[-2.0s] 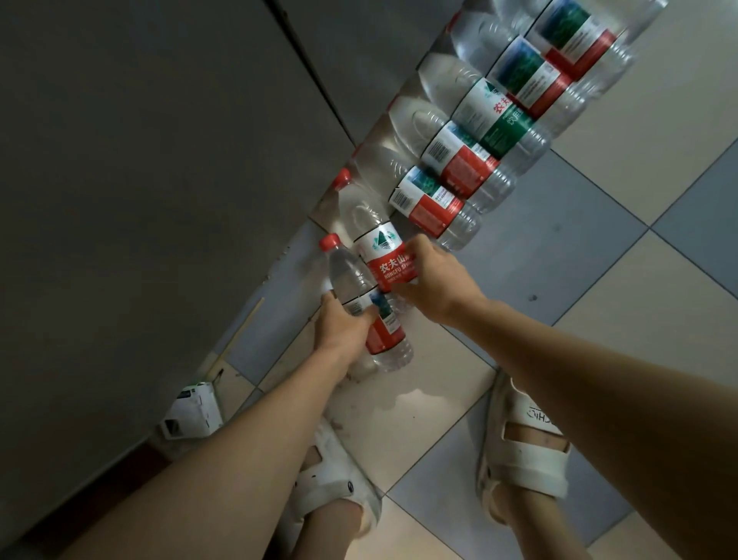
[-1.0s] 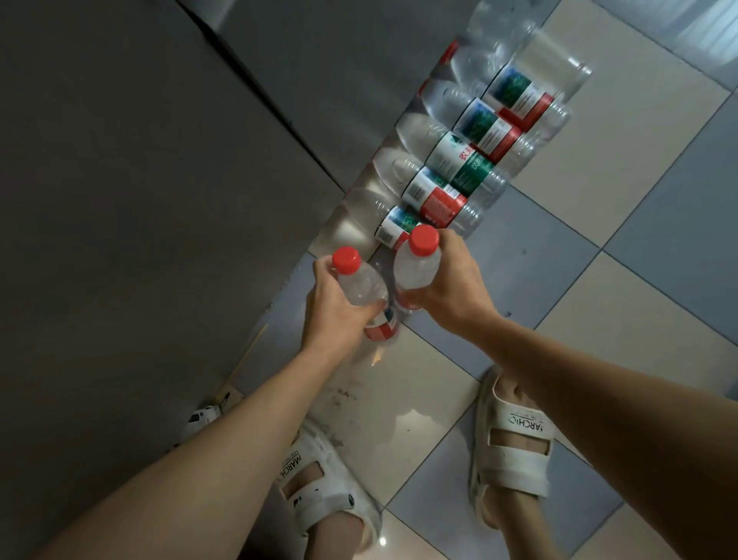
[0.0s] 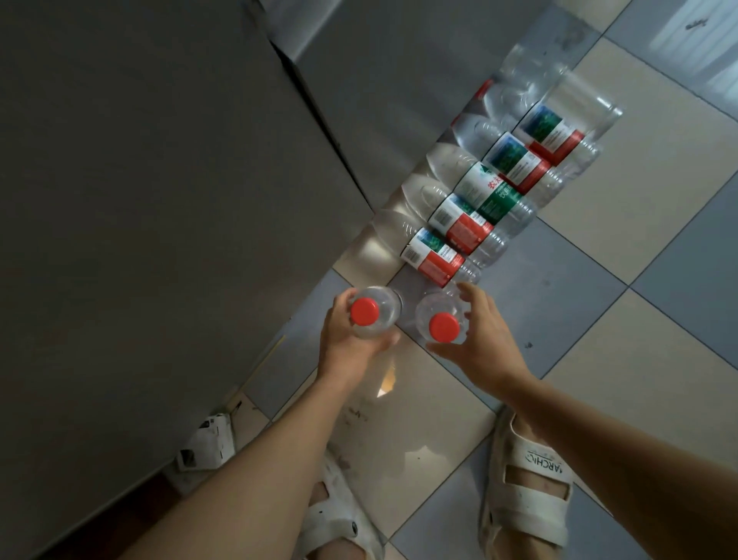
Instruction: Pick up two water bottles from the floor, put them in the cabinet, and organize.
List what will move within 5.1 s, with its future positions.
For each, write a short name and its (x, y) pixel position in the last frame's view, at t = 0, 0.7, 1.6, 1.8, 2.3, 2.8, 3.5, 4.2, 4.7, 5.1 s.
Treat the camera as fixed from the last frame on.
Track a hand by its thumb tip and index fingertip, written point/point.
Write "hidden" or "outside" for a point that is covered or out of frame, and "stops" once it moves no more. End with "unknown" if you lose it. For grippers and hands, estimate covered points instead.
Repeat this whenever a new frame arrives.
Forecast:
red-label water bottle: (374, 312) (379, 292) hidden hidden hidden hidden hidden hidden hidden hidden
red-label water bottle: (442, 319) (468, 289) hidden hidden hidden hidden hidden hidden hidden hidden
left hand: (404, 336)/(367, 296) (419, 323)/(385, 300) unknown
right hand: (423, 346)/(454, 282) (427, 318)/(454, 280) unknown

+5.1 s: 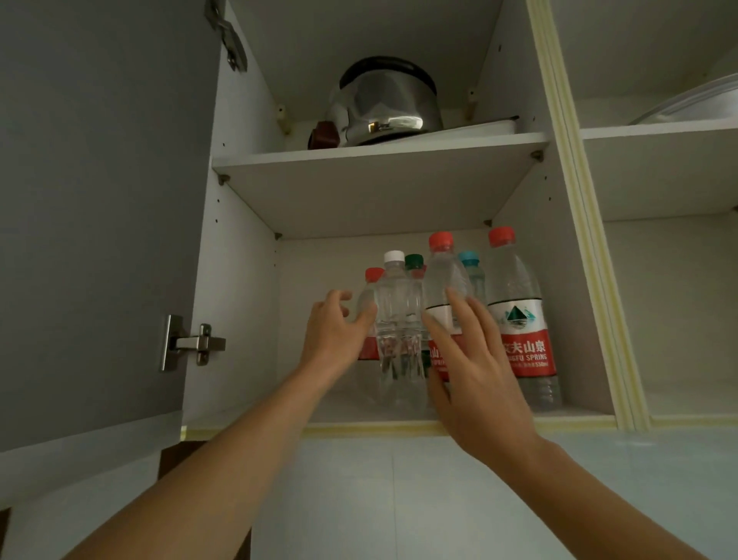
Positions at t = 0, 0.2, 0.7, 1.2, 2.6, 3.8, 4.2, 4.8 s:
red-label water bottle: (450, 318) (460, 319) (472, 321) stops
red-label water bottle: (370, 333) (372, 331) (368, 333) (331, 336) (296, 340) (287, 342) stops
clear white-capped bottle: (400, 329) (400, 329) (400, 329) (387, 323) (336, 336) (332, 336) (313, 336) (308, 341)
left hand: (372, 297)/(351, 288) (373, 309)/(354, 302) (367, 328)/(358, 315) (338, 332)/(313, 310) (312, 364)/(312, 290) (286, 354)/(295, 300) (284, 346)/(288, 295) (289, 344)/(291, 302)
right hand: (426, 367)/(424, 315) (444, 373)/(438, 319) (445, 373)/(447, 321) (371, 363)/(407, 297) (326, 373)/(342, 345) (328, 371)/(344, 344) (317, 370)/(331, 355) (307, 372)/(330, 354)

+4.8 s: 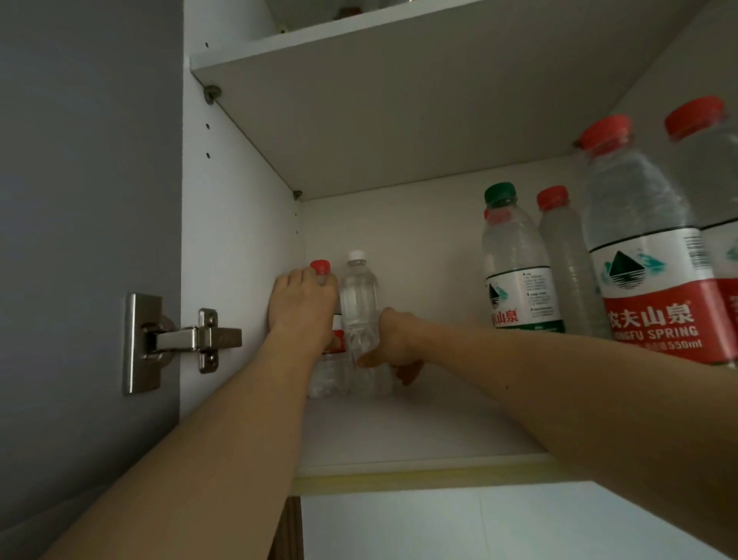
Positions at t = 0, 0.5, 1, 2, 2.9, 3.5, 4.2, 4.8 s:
red-label water bottle: (652, 260) (652, 260) (652, 260) (643, 261) (458, 286) (468, 297) (437, 300) (441, 302)
red-label water bottle: (326, 330) (324, 327) (316, 318) stops
clear white-capped bottle: (362, 323) (345, 273) stops
green-label water bottle: (519, 283) (519, 283) (519, 283) (491, 294) (394, 302) (394, 304) (403, 312) (402, 312)
left hand: (328, 330)/(325, 276) (342, 314)/(325, 274) (447, 235)/(426, 248) (517, 276)/(477, 245) (424, 295)/(413, 271) (429, 350)/(369, 218) (408, 366)/(396, 267) unknown
right hand: (356, 365)/(383, 339) (397, 310)/(395, 296) (469, 332)/(486, 259) (605, 326)/(702, 280) (436, 329)/(470, 305) (445, 347)/(476, 324) (427, 354)/(445, 330) (429, 346)/(461, 295)

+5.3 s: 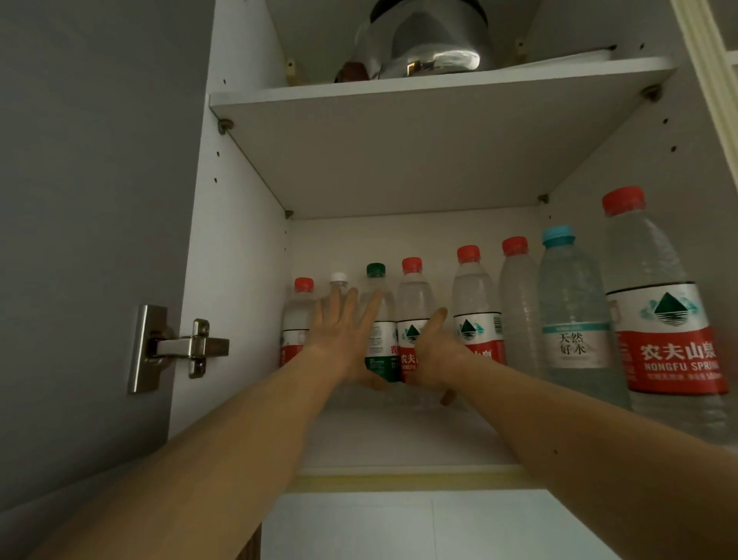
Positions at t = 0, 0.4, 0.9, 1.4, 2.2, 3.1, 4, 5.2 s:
red-label water bottle: (414, 328) (414, 328) (414, 328) (429, 329) stops
red-label water bottle: (476, 321) (476, 321) (476, 321) (476, 321) (481, 327) (462, 330) stops
unlabeled red-capped bottle: (520, 312) (520, 312) (520, 312) (520, 312) (520, 312) (502, 326) stops

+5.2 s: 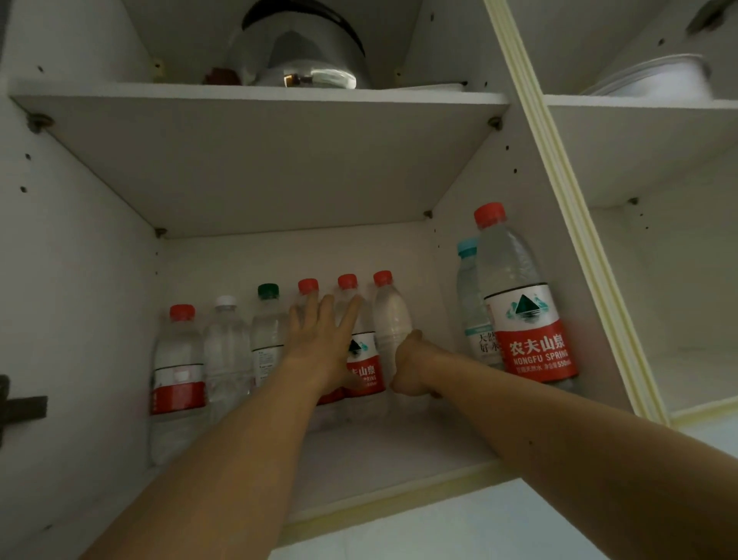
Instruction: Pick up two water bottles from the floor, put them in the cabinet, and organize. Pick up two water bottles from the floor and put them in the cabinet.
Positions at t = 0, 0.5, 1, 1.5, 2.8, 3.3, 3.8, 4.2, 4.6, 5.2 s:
red-label water bottle: (522, 306) (522, 306) (519, 311) (378, 339) (291, 355) (292, 356) (293, 354) (295, 356) (295, 356) hidden
blue-capped water bottle: (476, 312) (476, 312) (476, 312) (476, 312) (444, 333) (434, 340) (436, 339) (435, 327) (435, 327) hidden
left hand: (360, 376)/(355, 293) (407, 325)/(384, 268) (556, 279)/(502, 264) (399, 315)/(371, 296) (331, 411)/(284, 347) (333, 407)/(285, 343) (333, 409)/(284, 346) (284, 356)/(234, 333) (468, 535)/(477, 550) unknown
right hand: (391, 378)/(414, 331) (479, 330)/(459, 259) (569, 315)/(563, 276) (561, 331)/(563, 279) (429, 347)/(450, 306) (420, 357)/(437, 326) (417, 362)/(440, 311) (409, 369)/(407, 342) (665, 529)/outside unknown

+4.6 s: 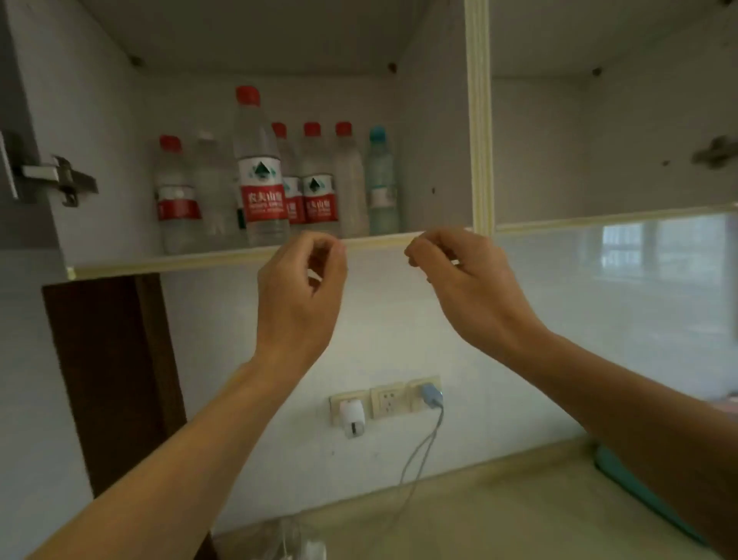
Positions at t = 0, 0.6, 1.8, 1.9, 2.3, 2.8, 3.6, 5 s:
left hand: (336, 242)/(342, 252) outside outside outside outside outside outside outside
right hand: (418, 239)/(407, 261) outside outside outside outside outside outside outside

